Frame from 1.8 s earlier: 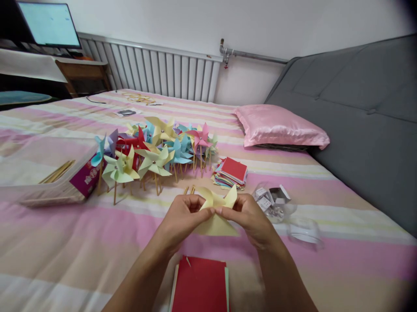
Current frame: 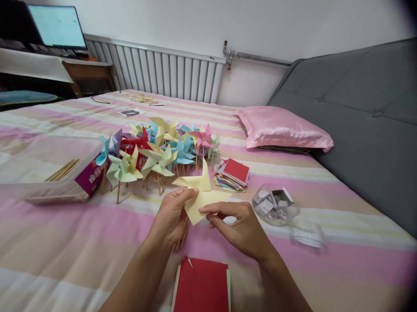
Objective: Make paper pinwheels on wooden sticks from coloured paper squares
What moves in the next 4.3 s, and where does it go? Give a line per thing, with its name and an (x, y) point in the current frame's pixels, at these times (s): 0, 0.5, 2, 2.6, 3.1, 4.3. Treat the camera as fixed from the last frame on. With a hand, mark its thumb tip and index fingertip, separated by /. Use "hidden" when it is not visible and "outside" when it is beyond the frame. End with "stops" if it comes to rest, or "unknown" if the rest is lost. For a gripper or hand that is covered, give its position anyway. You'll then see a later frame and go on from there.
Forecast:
yellow paper pinwheel head: (201, 194) (204, 192) (209, 188) (173, 180) (174, 179) (178, 181)
left hand: (200, 191)/(200, 191) (206, 193)/(199, 196) (209, 195)/(208, 201) (175, 180)/(171, 181) (175, 180)/(171, 181) (181, 182)/(178, 182)
right hand: (212, 219)/(200, 212) (206, 213)/(205, 210) (215, 198)/(214, 202) (225, 192)/(228, 187) (224, 224)/(221, 219) (220, 215)/(211, 214)

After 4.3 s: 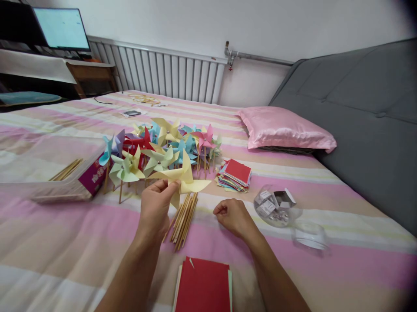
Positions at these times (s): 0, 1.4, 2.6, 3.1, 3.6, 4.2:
yellow paper pinwheel head: (180, 181) (209, 192) (213, 195) (215, 194) (217, 197) (218, 198)
left hand: (183, 183)/(180, 182) (210, 196)/(203, 207) (215, 199)/(210, 207) (215, 202)/(200, 212) (215, 203)/(208, 212) (216, 202)/(214, 210)
right hand: (222, 215)/(213, 215) (218, 204)/(216, 204) (218, 203)/(216, 202) (219, 202)/(221, 204) (219, 203)/(216, 200) (220, 202)/(215, 197)

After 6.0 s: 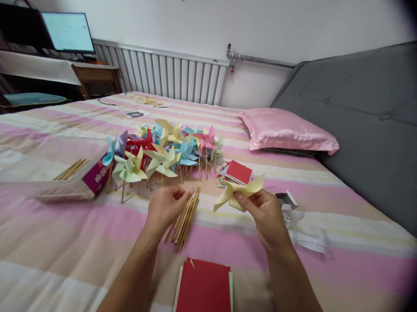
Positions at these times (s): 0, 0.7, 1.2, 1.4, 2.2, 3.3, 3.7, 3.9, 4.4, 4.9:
left hand: (192, 190)/(189, 200) (185, 205)/(183, 208) stops

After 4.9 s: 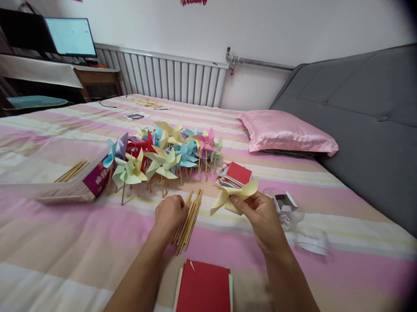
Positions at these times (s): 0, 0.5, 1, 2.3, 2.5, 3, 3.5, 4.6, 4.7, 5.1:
yellow paper pinwheel head: (233, 196) (233, 196) (233, 196) (233, 195) (233, 195) (240, 199) (229, 215) (229, 217) stops
thin wooden stick: hidden hidden hidden (185, 203) (186, 203) (201, 192) (212, 200) (213, 206) stops
left hand: (183, 206)/(183, 209) (184, 205)/(183, 202) (183, 207)/(185, 208) (181, 208)/(183, 208) (180, 208)/(183, 209) (200, 195)/(202, 193) (205, 203)/(207, 203) (207, 207)/(209, 207) stops
right hand: (232, 197)/(232, 190) (232, 197)/(231, 192) (232, 197)/(231, 192) (232, 197)/(231, 192) (232, 197)/(231, 190) (235, 201)/(234, 197) (230, 211)/(231, 208) (229, 214)/(233, 214) stops

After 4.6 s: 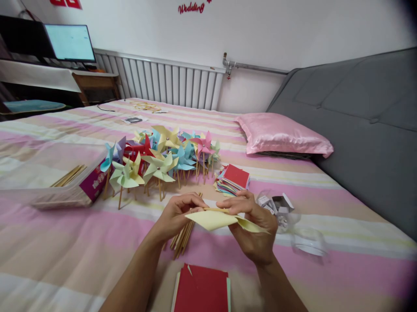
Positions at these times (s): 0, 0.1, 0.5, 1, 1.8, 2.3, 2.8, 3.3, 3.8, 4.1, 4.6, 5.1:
yellow paper pinwheel head: (225, 220) (223, 223) (223, 222) (223, 222) (226, 225) (227, 224) (231, 211) (216, 176) (224, 177) (233, 172) (234, 174) (228, 169)
small metal thumbtack: hidden hidden hidden hidden hidden hidden hidden (214, 174) (224, 177) (232, 171) (233, 174) (228, 169)
thin wooden stick: (210, 209) (211, 207) (211, 208) (212, 207) (211, 208) (209, 204) (207, 201) (206, 198) (213, 213) (223, 201) (227, 202) (223, 198)
left hand: (203, 210)/(206, 211) (203, 209)/(206, 210) (204, 209)/(207, 210) (204, 208)/(207, 208) (205, 209)/(208, 207) (208, 211)/(211, 211) (211, 211)/(212, 210) (209, 201)/(205, 195) (221, 205)/(215, 198) (226, 208)/(229, 212) (230, 213)/(232, 219) (228, 209)/(229, 213)
right hand: (225, 217)/(229, 217) (224, 218)/(228, 218) (224, 219)/(227, 218) (224, 220)/(228, 219) (226, 217)/(229, 218) (227, 215)/(231, 215) (229, 208)/(236, 204) (229, 196)/(232, 182) (219, 197)/(216, 199) (227, 190)/(224, 193) (242, 183)/(238, 187) (242, 183)/(241, 184)

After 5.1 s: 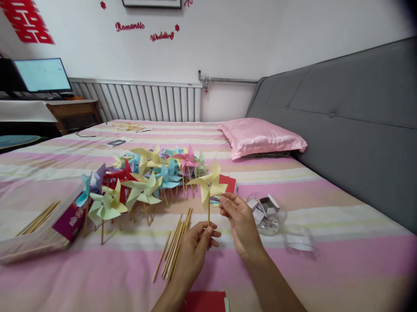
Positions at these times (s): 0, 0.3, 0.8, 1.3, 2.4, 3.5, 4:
yellow paper pinwheel head: (210, 184) (213, 184) (223, 185) (204, 183) (236, 195) (222, 189) (219, 188)
small metal thumbtack: (210, 184) (208, 183) (206, 183) (204, 182) hidden (221, 189) (219, 188)
thin wooden stick: (209, 214) (208, 209) (215, 211) (207, 216) (228, 228) (219, 224) (217, 221)
left hand: (214, 226)/(217, 228) (211, 226)/(213, 224) (217, 231)/(219, 227) (213, 225)/(218, 228) (229, 242)/(235, 252) (224, 234)/(229, 242) (221, 231)/(226, 238)
right hand: (222, 198)/(223, 197) (222, 201)/(225, 198) (224, 200)/(226, 200) (225, 202)/(227, 208) (234, 197)/(233, 193) (232, 196)/(230, 197) (239, 194)/(247, 181)

